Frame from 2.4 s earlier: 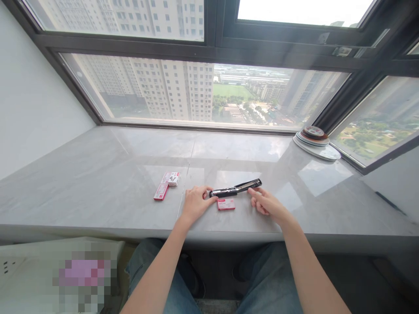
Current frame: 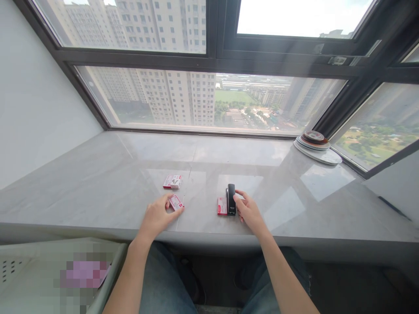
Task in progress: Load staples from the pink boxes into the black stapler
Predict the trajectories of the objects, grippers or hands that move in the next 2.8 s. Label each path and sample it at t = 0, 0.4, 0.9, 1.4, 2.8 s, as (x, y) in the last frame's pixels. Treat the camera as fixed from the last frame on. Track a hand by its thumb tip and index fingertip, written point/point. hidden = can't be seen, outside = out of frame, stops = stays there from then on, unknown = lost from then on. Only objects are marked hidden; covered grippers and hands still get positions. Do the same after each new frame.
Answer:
pink staple box: (176, 203) (222, 205) (222, 204) (222, 204) hidden
pink staple box: (168, 182) (168, 182) (169, 183) (182, 204) (222, 203)
small white patterned box: (176, 181) (176, 181) (176, 181) (176, 181) (214, 188)
left hand: (184, 208)/(178, 197) (228, 216)/(226, 198) (170, 180)/(175, 173) (183, 211)/(181, 198) (212, 185)/(213, 186)

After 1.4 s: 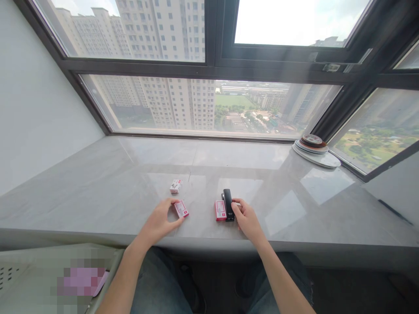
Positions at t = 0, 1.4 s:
pink staple box: (181, 208) (220, 207)
small white patterned box: (175, 186) (213, 192)
left hand: (182, 215)/(180, 202) (211, 189)/(212, 190)
right hand: (234, 203)/(231, 203) (224, 223)/(224, 205)

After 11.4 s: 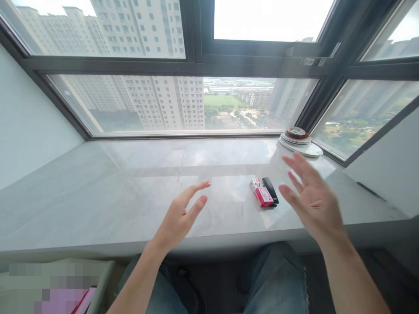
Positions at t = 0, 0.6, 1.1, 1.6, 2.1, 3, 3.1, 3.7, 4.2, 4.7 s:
black stapler: (270, 190) (269, 188) (219, 192) (229, 197) (227, 197) (229, 197) (228, 197) (221, 191) (213, 195) (224, 191)
pink staple box: hidden hidden hidden hidden hidden (203, 202) (203, 202) (203, 202) (203, 202) (215, 212)
pink staple box: (264, 195) (263, 194) (210, 197) (192, 193) (200, 198) (180, 204) (173, 208) stops
small white patterned box: (256, 183) (256, 181) (209, 183) stops
left hand: (200, 200)/(206, 185) (203, 207)/(202, 193) (216, 200)/(205, 189) (194, 196)/(190, 196) (204, 200)/(198, 203) (193, 207)/(191, 197) (205, 203)/(202, 194) (211, 203)/(215, 195) (209, 212)/(211, 200) (208, 220)/(208, 211)
right hand: (279, 188)/(285, 170) (271, 188)/(266, 188) (222, 192)/(221, 195) (230, 195)/(230, 195) (230, 195)/(230, 195) (228, 199)/(231, 193) (229, 200)/(231, 193) (226, 195)/(220, 186) (225, 183)/(225, 182) (230, 205)/(231, 211)

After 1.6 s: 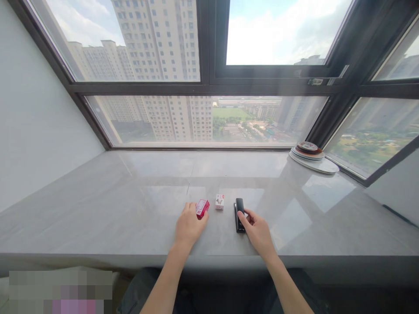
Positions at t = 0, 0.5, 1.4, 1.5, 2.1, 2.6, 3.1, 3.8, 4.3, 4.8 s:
black stapler: (240, 215) (239, 215) (240, 215) (240, 215) (232, 209) (226, 213) (237, 210) stops
pink staple box: hidden hidden (213, 218) (213, 218) (213, 218) (213, 218) (225, 229) (228, 227) (219, 228) (219, 227)
pink staple box: (202, 208) (211, 213) (190, 218) (184, 222) stops
left hand: (204, 211)/(200, 211) (214, 216)/(208, 218) (203, 223)/(202, 212) (215, 220)/(213, 209) (222, 219)/(226, 211) (220, 229)/(222, 216) (219, 238)/(218, 229) (221, 234)/(217, 214) (219, 234)/(216, 220) (218, 232)/(216, 221)
right hand: (241, 213)/(241, 212) (241, 212)/(241, 212) (239, 217)/(241, 209) (240, 218)/(241, 210) (237, 212)/(230, 202) (237, 200)/(236, 198) (241, 223)/(241, 229) (234, 214)/(236, 217) (220, 211)/(221, 212) (220, 212)/(220, 214)

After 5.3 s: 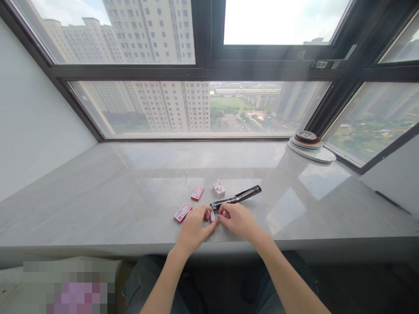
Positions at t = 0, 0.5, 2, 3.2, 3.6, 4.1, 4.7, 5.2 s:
black stapler: (235, 199) (235, 199) (233, 198) (205, 200) (176, 200) stops
pink staple box: (197, 193) (197, 193) (197, 193) (191, 191) (164, 192) stops
pink staple box: (213, 216) (225, 217) hidden hidden hidden hidden hidden (164, 208)
pink staple box: (183, 212) (183, 212) (191, 212) hidden hidden hidden hidden (155, 207)
small white patterned box: (219, 188) (219, 188) (219, 188) (198, 193) (170, 192) stops
left hand: (216, 221)/(214, 213) (220, 219)/(219, 212) (197, 214)/(197, 200) (199, 205)/(198, 194) (170, 203)/(171, 192) (166, 199)/(169, 190) (161, 199)/(164, 190) (217, 211)/(216, 197)
right hand: (223, 215)/(222, 217) (238, 213)/(242, 218) (236, 201)/(239, 199) (205, 205)/(202, 204) (175, 209)/(177, 210) (172, 207)/(174, 208) (216, 203)/(213, 197) (233, 212)/(232, 197)

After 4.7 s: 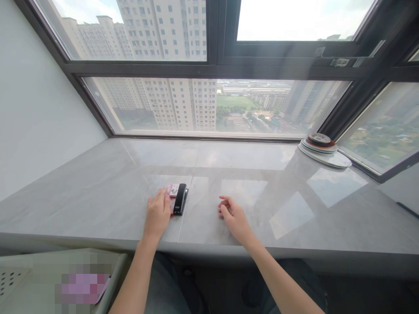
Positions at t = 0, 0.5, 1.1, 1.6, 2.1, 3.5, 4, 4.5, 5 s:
left hand: (168, 197)/(171, 188) (224, 213)/(223, 198) stops
right hand: (224, 205)/(220, 198) (240, 215)/(239, 199) (237, 215)/(239, 199) (236, 215)/(239, 198) unknown

